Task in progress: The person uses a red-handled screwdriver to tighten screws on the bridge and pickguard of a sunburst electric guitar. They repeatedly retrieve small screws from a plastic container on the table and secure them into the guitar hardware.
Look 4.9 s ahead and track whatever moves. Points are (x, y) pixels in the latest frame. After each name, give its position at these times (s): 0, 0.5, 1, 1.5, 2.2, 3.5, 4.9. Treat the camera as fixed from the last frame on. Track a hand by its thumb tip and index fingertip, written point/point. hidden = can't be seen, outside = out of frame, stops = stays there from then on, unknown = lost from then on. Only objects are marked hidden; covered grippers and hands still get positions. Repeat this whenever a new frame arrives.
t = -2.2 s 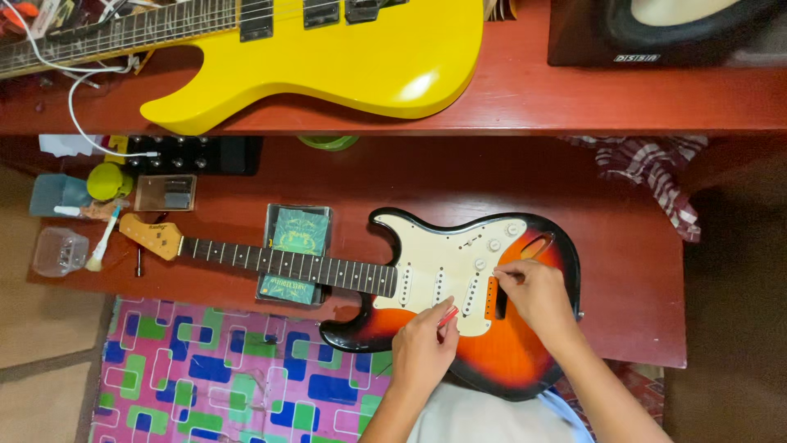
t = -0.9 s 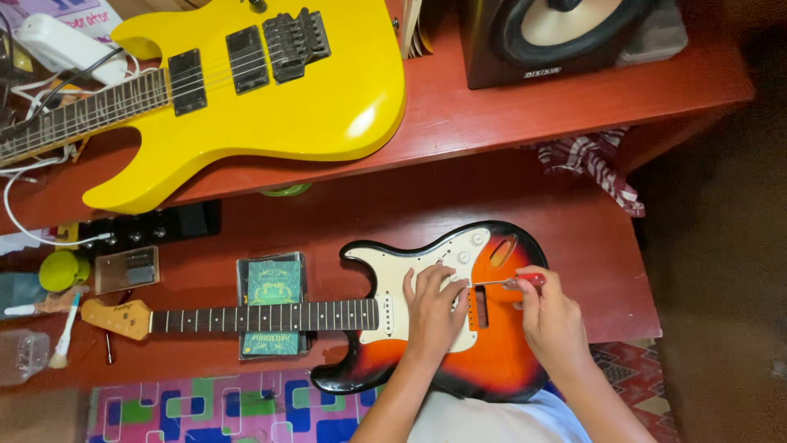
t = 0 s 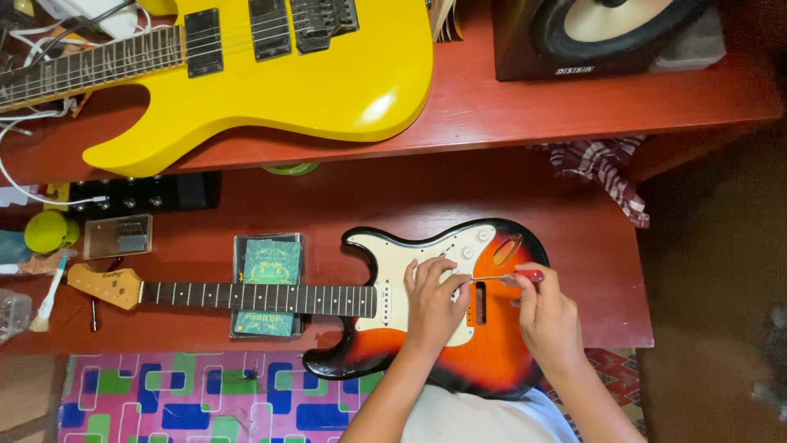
red-handled screwdriver: (514, 277) (512, 276) (507, 279) (503, 271) (497, 280) (504, 281) (324, 358)
left hand: (466, 282)/(469, 280) (466, 283)/(468, 279) (457, 280)/(470, 266) (509, 281)/(516, 264) (501, 287)/(506, 273) (512, 292)/(512, 278) (329, 364)/(336, 340)
right hand: (523, 282)/(522, 273) (518, 283)/(521, 273) (496, 283)/(520, 288) (502, 292)/(495, 285) (488, 290)/(492, 274) (503, 286)/(507, 286) (353, 375)/(350, 360)

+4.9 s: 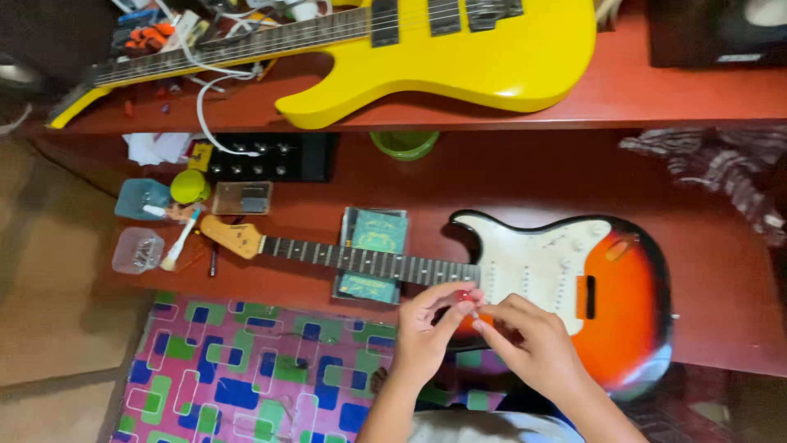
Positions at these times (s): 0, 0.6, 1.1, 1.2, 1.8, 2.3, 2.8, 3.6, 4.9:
red-handled screwdriver: (465, 299) (201, 341) (96, 296) (98, 285) (125, 265) (60, 248) (129, 287) (410, 319) (512, 291)
small metal screw: hidden hidden hidden hidden hidden (114, 255) (201, 300) (428, 331) (569, 251)
left hand: (472, 303)/(475, 286) (199, 346)/(218, 334) (91, 298)/(106, 290) (100, 288)/(105, 281) (122, 269)/(129, 261) (57, 249)/(71, 243) (137, 291)/(136, 291) (419, 326)/(421, 331) (521, 292)/(518, 289)
right hand: (480, 328)/(475, 315) (222, 367)/(239, 376) (146, 292)/(153, 292) (146, 276)/(154, 275) (164, 258)/(163, 258) (113, 259)/(117, 256) (199, 312)/(202, 307) (429, 341)/(430, 332) (578, 252)/(572, 253)

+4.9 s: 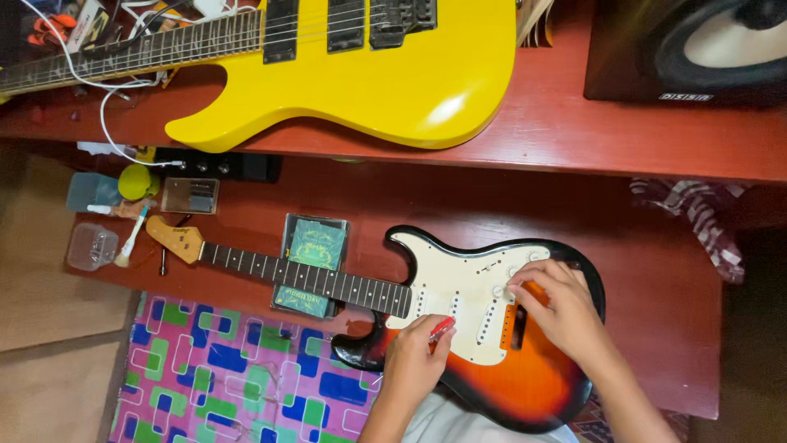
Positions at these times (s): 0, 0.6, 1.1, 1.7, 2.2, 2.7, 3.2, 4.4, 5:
red-handled screwdriver: (441, 327) (373, 283) (377, 262) (384, 275) (391, 289) (403, 293) (401, 293) (522, 392) (507, 385)
small metal screw: (507, 287) (436, 250) (454, 249) (487, 298) (470, 365) stops
left hand: (449, 331)/(449, 325) (380, 284)/(384, 279) (384, 265)/(393, 251) (386, 279)/(398, 262) (394, 293)/(406, 276) (403, 297)/(417, 282) (402, 298)/(415, 281) (463, 364)/(468, 354) (469, 365)/(469, 363)
right hand: (514, 290)/(511, 288) (438, 252)/(438, 256) (456, 249)/(459, 246) (490, 301)/(492, 298) (474, 371)/(475, 371) (476, 371)/(478, 371) (475, 370)/(476, 371) (520, 398)/(523, 385) (499, 391)/(507, 381)

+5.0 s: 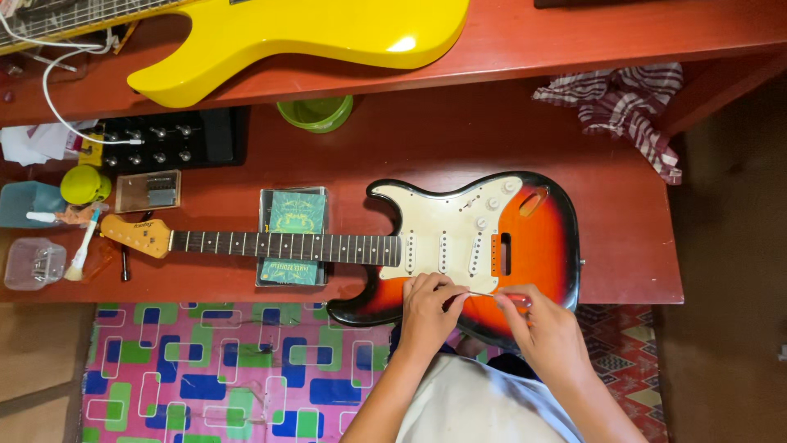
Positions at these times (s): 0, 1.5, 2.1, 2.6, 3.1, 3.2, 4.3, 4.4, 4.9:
red-handled screwdriver: (507, 298) (497, 299) (494, 274) (497, 303) (489, 326) (490, 332) (502, 316) (509, 318) (369, 309)
left hand: (467, 294)/(467, 291) (500, 307)/(488, 303) (490, 277)/(496, 268) (507, 315)/(508, 297) (492, 342)/(496, 332) (513, 351)/(499, 340) (499, 315)/(506, 304) (517, 320)/(512, 302) (360, 315)/(380, 293)
right hand: (501, 303)/(506, 297) (497, 306)/(504, 307) (484, 286)/(486, 280) (488, 312)/(477, 281) (489, 339)/(486, 321) (495, 335)/(505, 348) (504, 321)/(492, 309) (518, 317)/(529, 330) (388, 330)/(389, 326)

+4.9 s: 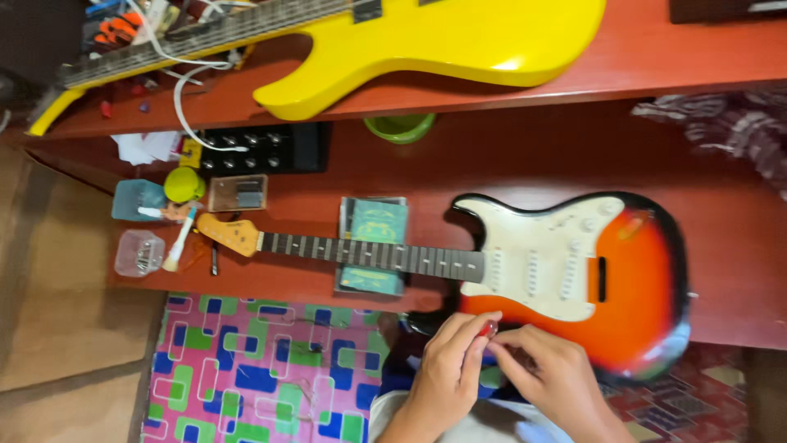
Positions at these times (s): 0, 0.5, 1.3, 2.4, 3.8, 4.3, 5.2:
red-handled screwdriver: (487, 330) (199, 290) (120, 268) (140, 273) (119, 272) (78, 272) (108, 275)
small metal screw: hidden hidden hidden hidden (111, 256) (114, 253) (136, 275)
left hand: (479, 335)/(497, 314) (205, 291)/(209, 280) (123, 262)/(134, 268) (141, 273)/(146, 282) (122, 269)/(130, 273) (86, 269)/(89, 261) (118, 278)/(123, 276)
right hand: (494, 351)/(493, 346) (230, 317)/(237, 306) (161, 307)/(172, 305) (180, 272)/(182, 277) (109, 266)/(110, 258) (110, 257)/(119, 255) (140, 277)/(135, 278)

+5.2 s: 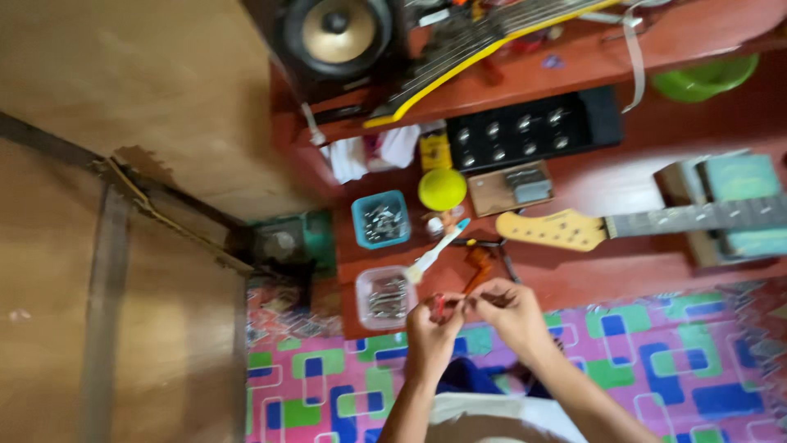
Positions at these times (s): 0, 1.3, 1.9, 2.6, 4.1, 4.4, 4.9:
red-handled screwdriver: (439, 306) (711, 291) outside outside outside outside outside
small metal screw: (467, 299) (694, 301) outside outside outside outside outside
left hand: (462, 306)/(465, 301) (748, 291)/(749, 292) outside outside outside outside outside
right hand: (474, 302)/(471, 303) (701, 306)/(700, 306) outside outside outside outside outside

